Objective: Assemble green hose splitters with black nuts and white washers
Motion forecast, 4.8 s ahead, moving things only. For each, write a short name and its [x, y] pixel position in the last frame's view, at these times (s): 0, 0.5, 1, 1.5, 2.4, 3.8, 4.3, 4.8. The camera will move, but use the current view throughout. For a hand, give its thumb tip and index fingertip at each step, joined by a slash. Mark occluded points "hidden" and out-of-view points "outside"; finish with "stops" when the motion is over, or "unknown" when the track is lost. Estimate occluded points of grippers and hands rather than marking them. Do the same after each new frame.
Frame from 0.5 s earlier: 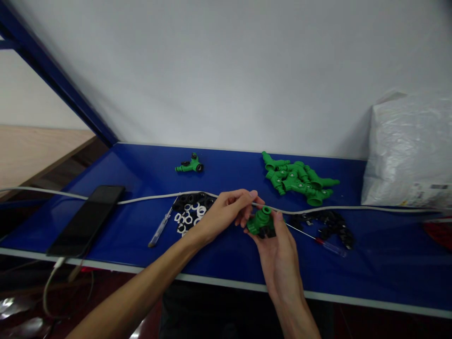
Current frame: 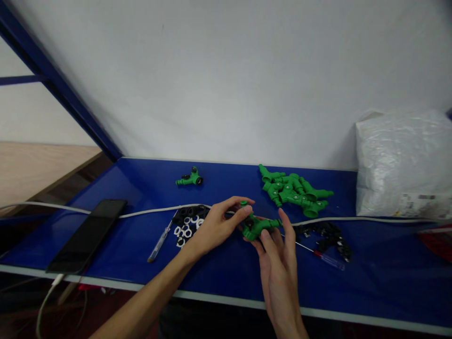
green hose splitter: [256, 225] [259, 227] [255, 223] [237, 239] [257, 216] [262, 205] stops
white washer: hidden hidden hidden hidden [231, 212] [259, 196] [256, 197] [261, 201]
left hand: [252, 208]/[255, 206] [259, 222]/[256, 196] [264, 244]/[256, 203] [229, 251]/[233, 243] [233, 210]/[230, 210] [259, 192]/[257, 196] [257, 189]/[256, 194] [261, 195]/[261, 203]
right hand: [268, 229]/[277, 211] [275, 229]/[271, 231] [267, 237]/[267, 233] [237, 252]/[244, 239] [249, 229]/[273, 201] [260, 217]/[278, 203] stops

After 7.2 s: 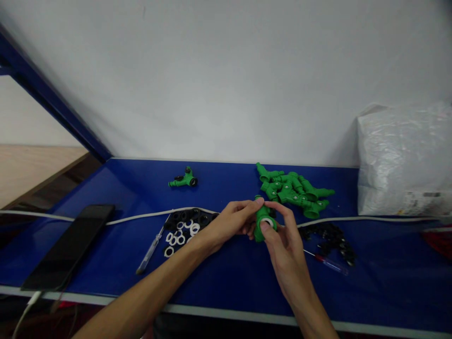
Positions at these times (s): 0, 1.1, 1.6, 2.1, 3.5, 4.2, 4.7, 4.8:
green hose splitter: [263, 222] [263, 221] [258, 209] [259, 212] [256, 215] stops
white washer: [268, 224] [268, 225] [266, 218] [265, 219] hidden [259, 224] stops
left hand: [265, 197]/[261, 222] [265, 196]/[260, 221] [250, 198]/[256, 203] [252, 198]/[250, 202] [262, 193]/[267, 208] [262, 194]/[263, 220] stops

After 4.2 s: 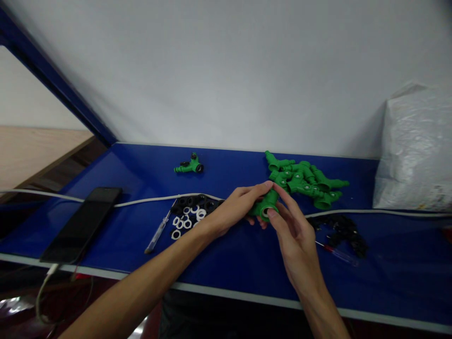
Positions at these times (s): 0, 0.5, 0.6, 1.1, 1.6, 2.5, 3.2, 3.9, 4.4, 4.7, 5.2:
green hose splitter: [265, 205] [265, 206] [265, 206] [264, 206] [256, 205] [256, 211] [267, 205] [211, 260] [248, 201] [250, 192] [248, 198]
white washer: [269, 212] [268, 211] [269, 212] [266, 207] [262, 202] [263, 208] [275, 201] [211, 257] [255, 194] hidden hidden
black nut: hidden hidden hidden hidden hidden hidden hidden [217, 210] [270, 178] [264, 183] [263, 191]
left hand: [275, 180]/[273, 208] [275, 180]/[273, 207] [275, 181]/[273, 206] [272, 181]/[272, 206] [263, 175]/[266, 209] [267, 180]/[277, 218] [271, 186]/[284, 200] [210, 237]/[235, 239] [254, 184]/[260, 199] [255, 177]/[260, 190] [258, 183]/[259, 197]
right hand: [268, 209]/[273, 185] [268, 209]/[271, 185] [268, 209]/[271, 185] [268, 210]/[271, 188] [258, 218]/[263, 189] [255, 218]/[260, 195] [300, 208]/[287, 190] [225, 217]/[209, 209] [270, 187]/[268, 172] [262, 191]/[261, 179] [257, 198]/[261, 185]

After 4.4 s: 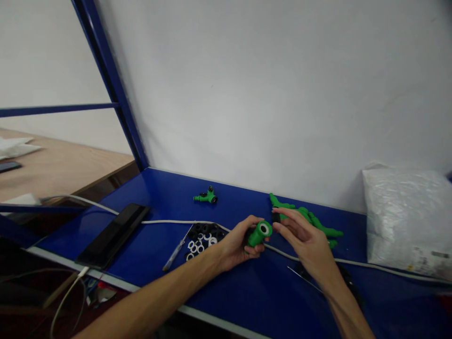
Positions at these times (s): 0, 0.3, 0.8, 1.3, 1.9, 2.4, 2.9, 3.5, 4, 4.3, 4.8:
black nut: [276, 218] [271, 221] [270, 227] [267, 229] [264, 227] [264, 229] [264, 230] [264, 231] [266, 234] stops
left hand: [263, 221]/[267, 234] [264, 215]/[267, 227] [266, 220]/[266, 233] [268, 220]/[267, 235] [264, 217]/[267, 235] [265, 220]/[269, 237] [264, 219]/[268, 237] [267, 220]/[269, 239] [268, 222]/[273, 241] [268, 220]/[274, 240] [270, 224]/[272, 242]
right hand: [276, 225]/[274, 212] [269, 228]/[269, 217] [265, 233]/[269, 223] [267, 236]/[265, 220] [268, 238]/[262, 219] [269, 240]/[262, 220] [267, 239]/[262, 220] [268, 240]/[263, 218] [271, 239]/[266, 226] [269, 242]/[264, 221] [274, 238]/[267, 229]

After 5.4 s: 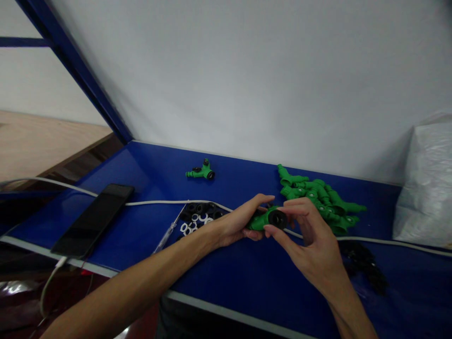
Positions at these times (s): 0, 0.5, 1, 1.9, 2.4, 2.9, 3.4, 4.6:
black nut: [277, 219] [278, 219] [280, 222] [273, 225] stops
left hand: [275, 196]/[275, 224] [265, 199]/[274, 216] [267, 193]/[270, 216] [268, 199]/[271, 223] [269, 201]/[268, 223] stops
right hand: [268, 225]/[278, 216] [274, 227]/[273, 211] [270, 228]/[281, 218] [265, 233]/[271, 216] [266, 232]/[273, 219] [265, 230]/[271, 219] [266, 231]/[267, 217] [271, 236]/[260, 217]

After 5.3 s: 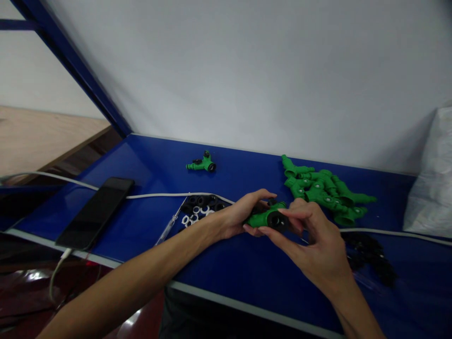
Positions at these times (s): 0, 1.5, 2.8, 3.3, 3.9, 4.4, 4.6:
green hose splitter: [263, 218] [268, 192] [267, 193] [268, 194] [268, 191] [232, 169] [230, 167]
black nut: [278, 221] [283, 208] [281, 207] [281, 209] [283, 206] [242, 164] [240, 161]
left hand: [276, 196]/[271, 217] [265, 176]/[267, 186] [264, 172]/[265, 186] [266, 174]/[268, 186] [270, 173]/[266, 182] [223, 144]/[242, 163] [222, 143]/[239, 161]
right hand: [265, 224]/[280, 221] [282, 200]/[290, 213] [278, 206]/[286, 211] [281, 201]/[283, 208] [283, 203]/[286, 210] [209, 267]/[202, 263] [199, 261]/[191, 250]

